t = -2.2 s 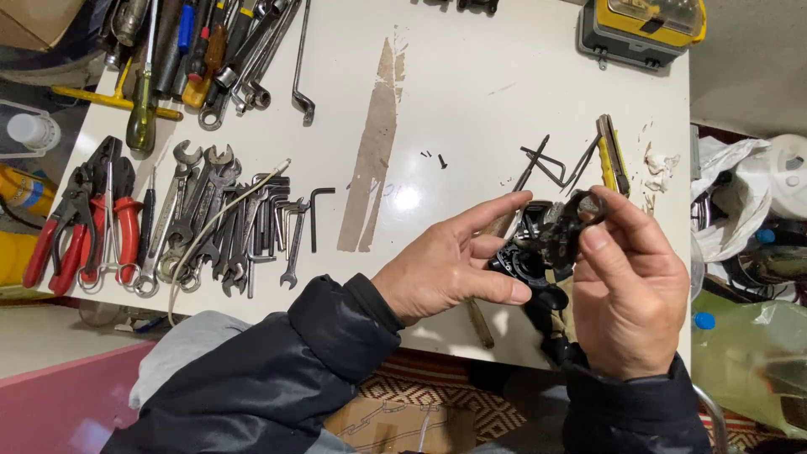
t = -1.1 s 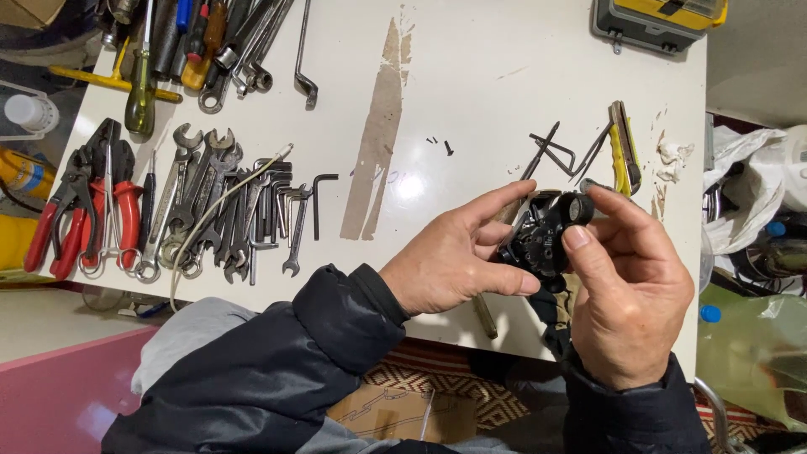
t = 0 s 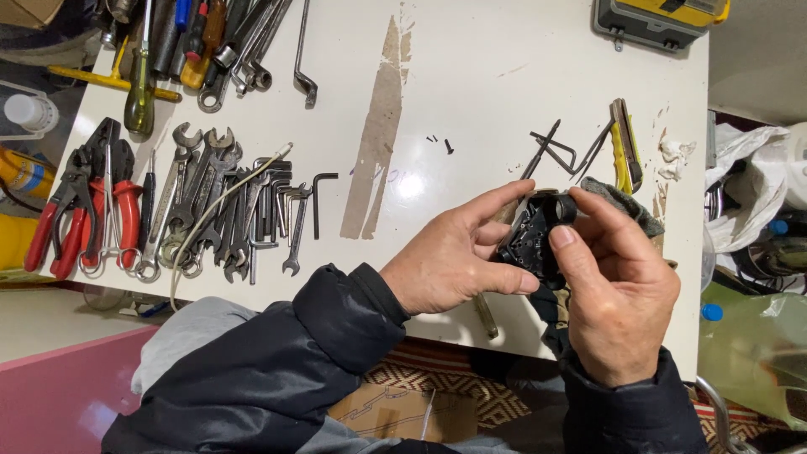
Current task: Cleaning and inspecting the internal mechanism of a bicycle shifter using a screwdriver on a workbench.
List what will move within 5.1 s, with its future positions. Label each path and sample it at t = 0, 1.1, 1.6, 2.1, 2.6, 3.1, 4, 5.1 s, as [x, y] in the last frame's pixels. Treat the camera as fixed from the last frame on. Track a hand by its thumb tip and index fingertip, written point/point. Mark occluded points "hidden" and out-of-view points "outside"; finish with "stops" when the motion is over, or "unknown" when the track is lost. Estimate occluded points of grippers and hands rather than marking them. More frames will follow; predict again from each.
black bicycle shifter: [540, 236] [527, 232] [527, 242] [525, 245] [528, 248] [528, 248] [515, 232] [510, 237]
left hand: [532, 287]/[533, 182] [520, 251]/[528, 197] [514, 255]/[537, 192] [529, 253]/[527, 205] [536, 257]/[541, 200] [537, 274]/[544, 210] [513, 221]/[534, 195] [505, 220]/[545, 206]
right hand: [560, 231]/[576, 195] [549, 235]/[554, 198] [544, 243]/[548, 195] [545, 242]/[550, 199] [547, 238]/[543, 199] [543, 239]/[543, 211] [556, 249]/[544, 192] [528, 264]/[537, 195]

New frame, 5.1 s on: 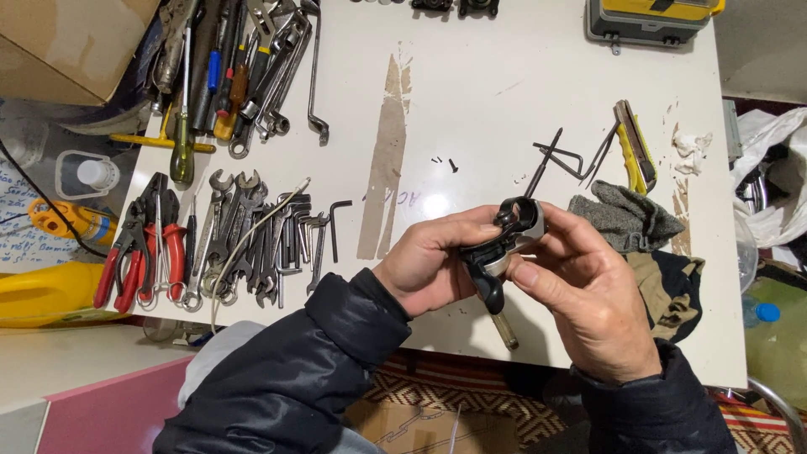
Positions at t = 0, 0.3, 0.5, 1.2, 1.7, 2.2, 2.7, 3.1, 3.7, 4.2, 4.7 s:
black bicycle shifter: [502, 246] [503, 246] [502, 245] [505, 246] [517, 250] [522, 248] [527, 256] stops
left hand: [494, 230]/[534, 214] [495, 231]/[531, 214] [494, 230]/[529, 212] [498, 239]/[528, 208] [521, 260]/[536, 210] [526, 277]/[529, 216] [538, 302]/[532, 213] [537, 296]/[535, 226] [530, 290]/[536, 222] [544, 306]/[538, 225] [534, 291]/[532, 230]
right hand: [519, 270]/[525, 204] [520, 269]/[526, 204] [520, 269]/[524, 202] [523, 271]/[524, 206] [531, 258]/[532, 209] [545, 258]/[551, 199] [557, 242]/[555, 202] [569, 249]/[556, 207] [562, 252]/[557, 212] [571, 242]/[558, 205] [561, 240]/[545, 207]

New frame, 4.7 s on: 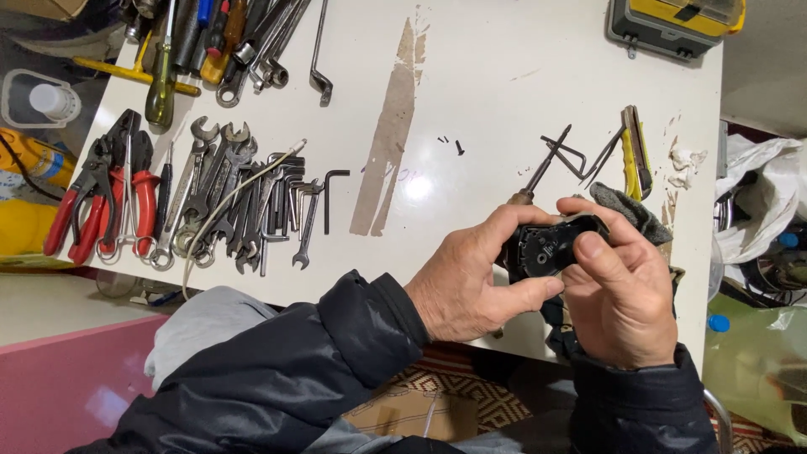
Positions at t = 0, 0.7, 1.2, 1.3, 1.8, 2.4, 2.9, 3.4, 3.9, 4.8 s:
black bicycle shifter: [549, 247] [545, 242] [544, 242] [544, 243] [548, 242] [544, 238] [545, 240] [545, 237] [495, 188] [491, 182]
left hand: [553, 286]/[556, 224] [559, 292]/[557, 214] [555, 289]/[562, 211] [557, 292]/[559, 213] [548, 286]/[553, 217] [536, 259]/[548, 216] [539, 257]/[548, 220] [537, 251]/[538, 217] [496, 195]/[490, 170] [495, 186]/[493, 157]
right hand: [583, 237]/[564, 202] [589, 219]/[553, 204] [590, 216]/[551, 206] [588, 216]/[551, 205] [592, 227]/[563, 203] [580, 246]/[567, 196] [579, 244]/[561, 205] [577, 236]/[560, 195] [619, 206]/[608, 198] [598, 153]/[608, 167]

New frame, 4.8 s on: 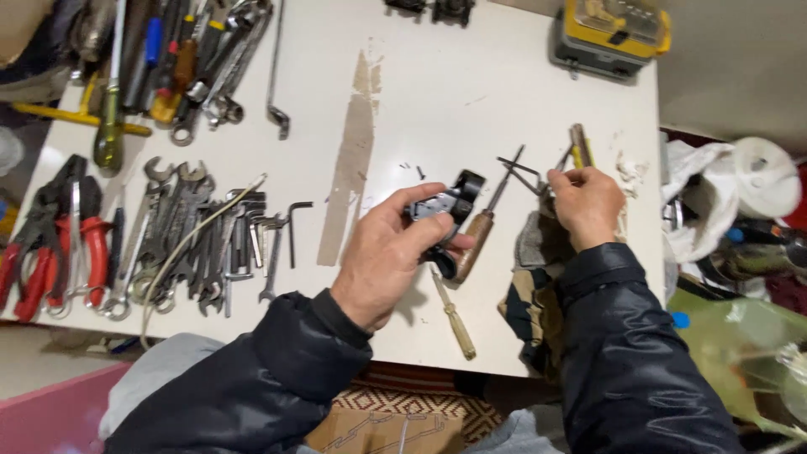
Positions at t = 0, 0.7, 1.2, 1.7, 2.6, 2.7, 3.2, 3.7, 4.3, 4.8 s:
black bicycle shifter: [448, 212] [429, 209] [421, 213] [423, 209] [426, 216] [426, 217] [424, 219] stops
clear-handled tester screwdriver: [454, 318] [454, 318] [480, 292] [515, 257] [504, 272] [502, 273] [497, 267] [497, 269] [490, 271] [485, 279]
left hand: [450, 218]/[449, 187] [425, 212]/[429, 183] [418, 218]/[424, 186] [420, 224]/[423, 187] [435, 233]/[423, 200] [437, 232]/[422, 200] [432, 234]/[423, 202] [435, 235]/[426, 203] [432, 231]/[426, 204] [430, 226]/[426, 205]
right hand: [553, 169]/[563, 181] [479, 292]/[468, 285] [461, 312]/[444, 307] [489, 261]/[481, 261] [444, 242]/[452, 226] [443, 242]/[457, 229] [439, 240]/[456, 228] [443, 241]/[450, 228] [438, 244]/[453, 231] [436, 253]/[451, 242]

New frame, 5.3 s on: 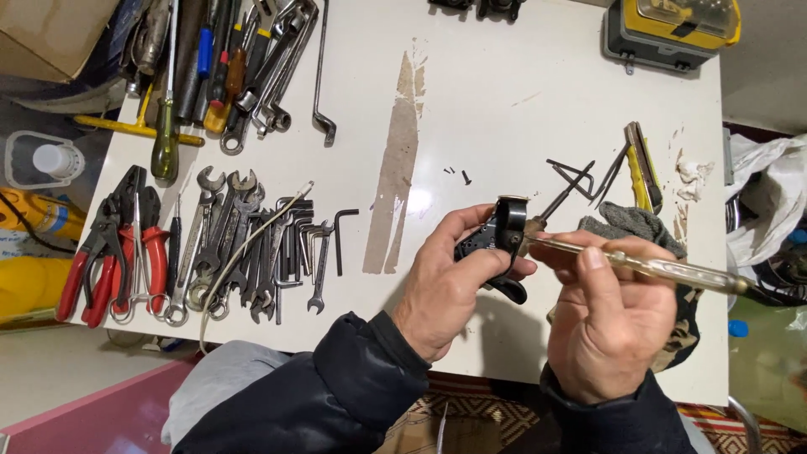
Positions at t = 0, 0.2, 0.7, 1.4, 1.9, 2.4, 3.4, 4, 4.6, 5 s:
black bicycle shifter: [498, 240] [500, 240] [503, 241] [507, 245] [511, 245] [513, 241] [513, 244] [524, 259] [531, 272] [523, 265]
clear-handled tester screwdriver: [643, 265] [626, 262] [628, 266] [636, 292] [637, 298] [632, 290] [636, 284] [643, 250] [635, 255] [705, 254]
left hand: [502, 251]/[507, 214] [505, 253]/[512, 213] [502, 249]/[518, 214] [493, 234]/[526, 260] [504, 245]/[527, 226] [512, 249]/[520, 219] [513, 260]/[516, 219] [526, 278]/[533, 236] [539, 292]/[541, 254] [527, 281]/[529, 235]
right hand: [594, 252]/[603, 246] [580, 255]/[595, 246] [584, 260]/[596, 248] [575, 276]/[611, 266] [579, 276]/[614, 265] [574, 275]/[604, 259] [583, 271]/[606, 258] [611, 240]/[569, 222] [574, 250]/[554, 234] [759, 249]/[684, 236]

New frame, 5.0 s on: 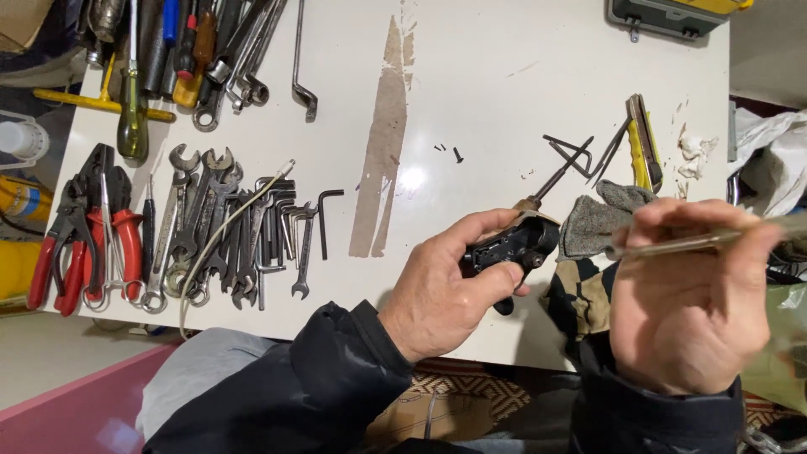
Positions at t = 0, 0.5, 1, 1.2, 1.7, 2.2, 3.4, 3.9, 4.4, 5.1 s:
black bicycle shifter: [513, 250] [510, 260] [505, 264] [503, 264] [494, 261] [509, 261] [526, 259] [501, 246] stops
clear-handled tester screwdriver: [712, 240] [667, 269] [650, 266] [643, 264] [625, 275] [665, 261] [706, 262] [663, 289] [643, 331] [641, 352]
left hand: [517, 267]/[521, 217] [517, 278]/[526, 233] [515, 276]/[526, 238] [514, 275]/[524, 238] [513, 271]/[518, 242] [520, 276]/[521, 239] [520, 262]/[533, 233] [485, 229]/[520, 225] [478, 218]/[520, 239] [486, 225]/[528, 246]
right hand: [773, 235]/[690, 220] [571, 266]/[600, 248] [559, 266]/[581, 256] [554, 263]/[569, 254] [541, 265]/[561, 257] [577, 254]/[598, 248] [644, 256]/[653, 244] [589, 270]/[616, 258] [560, 292]/[549, 262] [559, 300]/[573, 286]

